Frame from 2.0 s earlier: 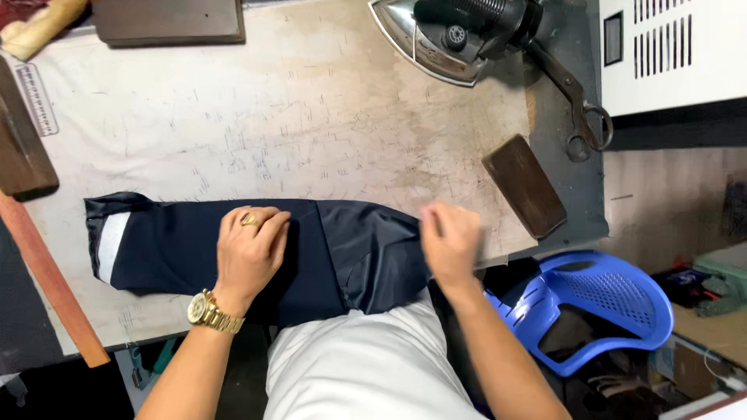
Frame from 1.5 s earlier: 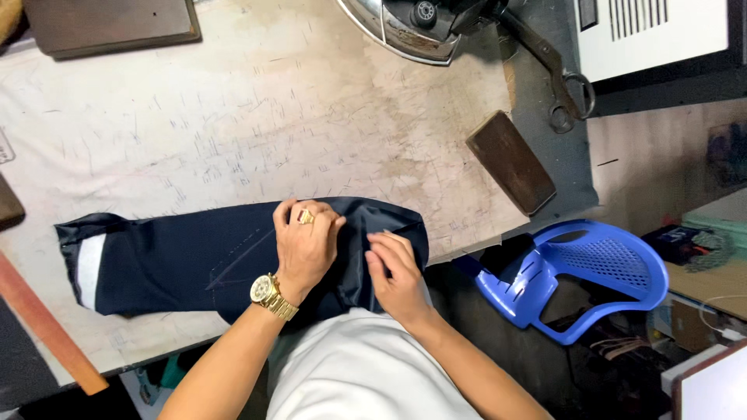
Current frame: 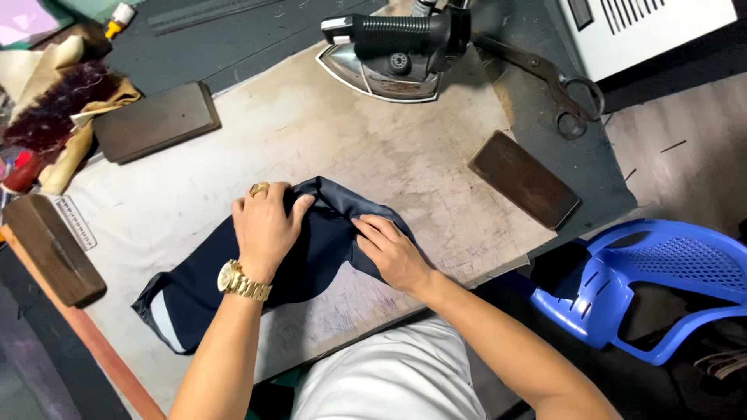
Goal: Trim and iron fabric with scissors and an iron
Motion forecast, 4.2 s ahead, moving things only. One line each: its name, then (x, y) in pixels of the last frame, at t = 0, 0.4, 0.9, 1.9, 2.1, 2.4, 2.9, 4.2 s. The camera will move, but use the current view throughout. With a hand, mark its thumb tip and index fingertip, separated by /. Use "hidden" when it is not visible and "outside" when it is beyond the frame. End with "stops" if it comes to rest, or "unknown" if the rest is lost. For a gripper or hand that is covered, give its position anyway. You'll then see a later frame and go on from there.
navy fabric sleeve with gray lining: (286, 262) (294, 253) (281, 237) (269, 263) (268, 263) (265, 285) (244, 288) (263, 267)
left hand: (312, 199)/(287, 191) (303, 199)/(286, 203) (260, 201)/(245, 201) (256, 294)/(224, 268) (197, 276)/(155, 263) (189, 343)/(177, 361) (294, 286)/(277, 273) (263, 184)/(245, 189)
right hand: (360, 242)/(358, 236) (347, 232)/(344, 216) (354, 223)/(349, 207) (331, 255)/(333, 239) (346, 232)/(347, 221) (340, 222)/(333, 205) (322, 263)/(320, 254) (350, 241)/(359, 235)

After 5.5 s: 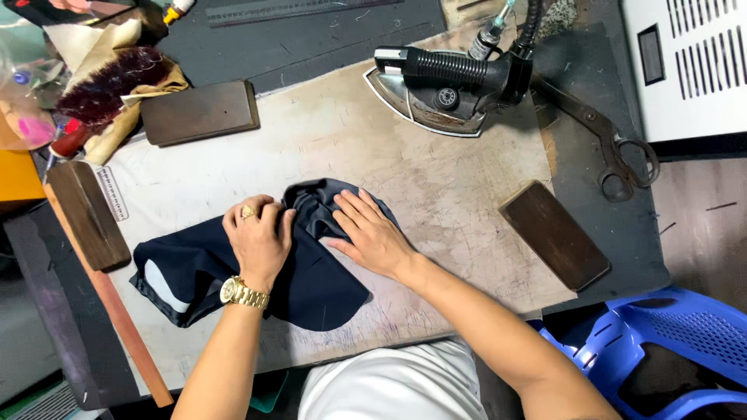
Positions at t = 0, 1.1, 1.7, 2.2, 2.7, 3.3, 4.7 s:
navy fabric sleeve with gray lining: (278, 254) (272, 231) (265, 238) (267, 241) (256, 250) (266, 248) (264, 241)
left hand: (293, 209)/(279, 211) (347, 190)/(345, 171) (380, 222)/(378, 203) (384, 250)/(385, 225) (358, 211)/(351, 200) (281, 187)/(274, 196) (374, 237)/(357, 220)
right hand: (325, 244)/(333, 212) (372, 237)/(373, 223) (436, 226)/(442, 213) (387, 219)/(371, 208) (379, 220)/(366, 213) (356, 235)/(343, 217) (382, 215)/(367, 207)

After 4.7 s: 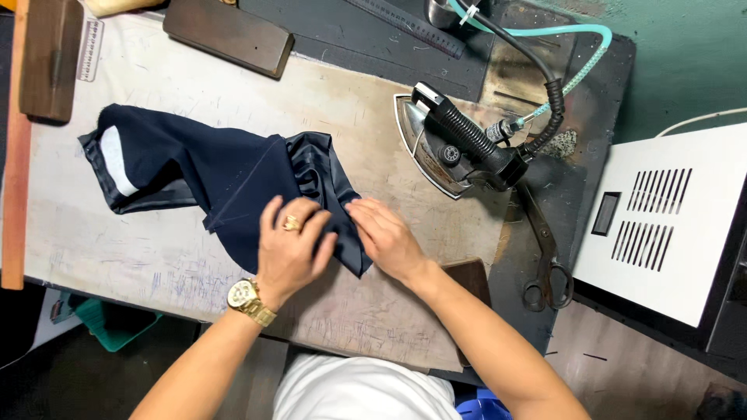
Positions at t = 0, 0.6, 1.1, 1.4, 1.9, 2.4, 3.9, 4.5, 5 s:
navy fabric sleeve with gray lining: (233, 184) (223, 183) (236, 166) (252, 172) (246, 181) (233, 203) (223, 199) (224, 200) (214, 196)
dark wooden block: (469, 286) (469, 286) (469, 286) (469, 286) (469, 286) (469, 286) (469, 286) (469, 286) (430, 296)
left hand: (336, 235)/(329, 212) (109, 152)/(111, 147) (268, 182)/(262, 152) (277, 150)/(272, 148) (270, 149)/(255, 146) (259, 180)/(246, 187) (304, 212)/(324, 193) (317, 208)/(325, 192) (366, 275)/(373, 271)
right hand: (352, 220)/(344, 207) (324, 244)/(325, 221) (310, 211)/(314, 200) (296, 212)/(308, 193) (308, 229)/(324, 209) (302, 249)/(305, 231) (296, 232)/(317, 214) (350, 241)/(366, 226) (429, 306)/(443, 291)

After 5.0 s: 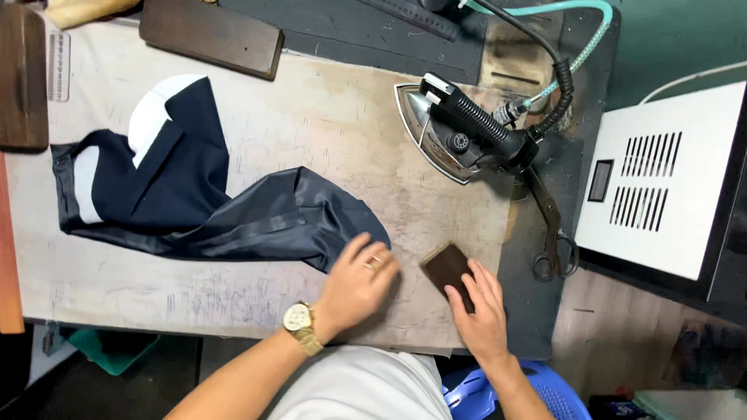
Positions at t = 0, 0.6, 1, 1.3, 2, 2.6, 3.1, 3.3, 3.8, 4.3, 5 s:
navy fabric sleeve with gray lining: (222, 210) (222, 210) (222, 210) (222, 210) (222, 210) (221, 221) (249, 226) (248, 223) (239, 227) (215, 207) (237, 205)
dark wooden block: (458, 283) (460, 294) (446, 313) (422, 295) (345, 106) (345, 125) stops
steam iron with black handle: (461, 134) (456, 133) (384, 184) (400, 173) (469, 136) (462, 134) stops
large tailor's scissors: (549, 212) (549, 212) (549, 212) (549, 212) (549, 212) (549, 212) (546, 238) (537, 277) (455, 288) (465, 248) (468, 275)
left hand: (390, 270)/(396, 265) (458, 308)/(476, 288) (440, 316)/(460, 307) (411, 321)/(433, 295) (340, 138)/(357, 109) (364, 278)/(368, 265) (365, 261)/(364, 256) (378, 264)/(372, 263) (385, 273)/(371, 268) (379, 281)/(378, 276) (380, 308)/(389, 301)
right hand: (449, 290)/(461, 275) (460, 134)/(467, 92) (366, 187)/(365, 159) (380, 175)/(387, 149) (472, 167)/(478, 150) (528, 250)/(533, 243) (552, 288)/(570, 261) (539, 331)/(530, 322) (462, 336)/(460, 326) (470, 290)/(487, 264) (472, 324)/(483, 299)

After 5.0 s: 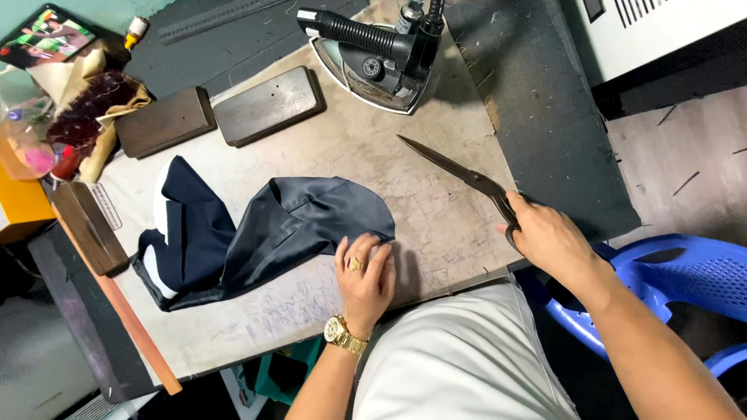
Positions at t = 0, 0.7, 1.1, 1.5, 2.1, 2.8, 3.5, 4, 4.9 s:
navy fabric sleeve with gray lining: (251, 233) (248, 253) (258, 249) (257, 250) (258, 248) (256, 247) (252, 251) stops
large tailor's scissors: (484, 184) (325, 232) (300, 238) (312, 236) (317, 234) (332, 227) (332, 221) (349, 217) (370, 207)
left hand: (389, 258)/(391, 247) (360, 210)/(356, 216) (355, 214)/(354, 217) (351, 217)/(354, 218) stops
right hand: (509, 229)/(512, 199) (461, 260)/(473, 259) (438, 259)/(456, 257) (433, 260)/(442, 252) (427, 260)/(439, 252) (428, 255)/(440, 238) (420, 243)/(437, 232) (423, 245)/(438, 228) (432, 234)/(440, 214)

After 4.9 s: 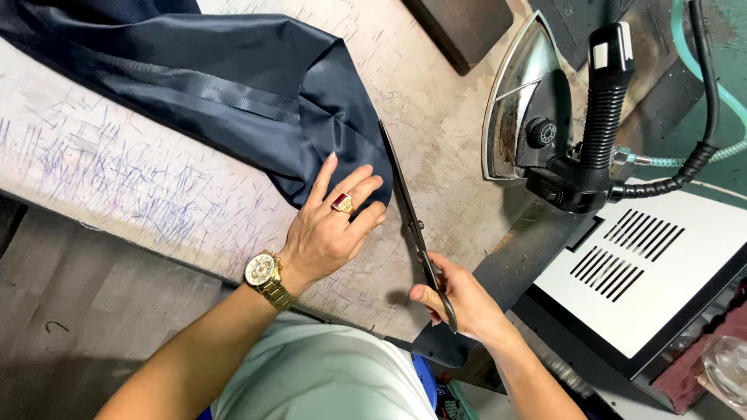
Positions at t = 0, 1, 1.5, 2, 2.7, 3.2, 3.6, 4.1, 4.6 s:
navy fabric sleeve with gray lining: (212, 77) (212, 79) (212, 76) (215, 71) (217, 33) (249, 54) (239, 40) outside (99, 21)
large tailor's scissors: (414, 226) (414, 216) (419, 214) (440, 280) (495, 255) (492, 260) stops
left hand: (385, 213)/(382, 205) (384, 212)/(378, 205) (387, 216)/(381, 203) (340, 93)/(360, 84) (399, 255)/(416, 237) (282, 23)/(271, 2) (291, 8)/outside outside outside
right hand: (407, 289)/(412, 265) (407, 278)/(414, 253) (413, 272)/(413, 253) (433, 332)/(435, 296) (454, 300)/(490, 279) (440, 290)/(458, 283) (311, 164)/(341, 153) (68, 217)/(99, 171) (179, 263)/(231, 225)

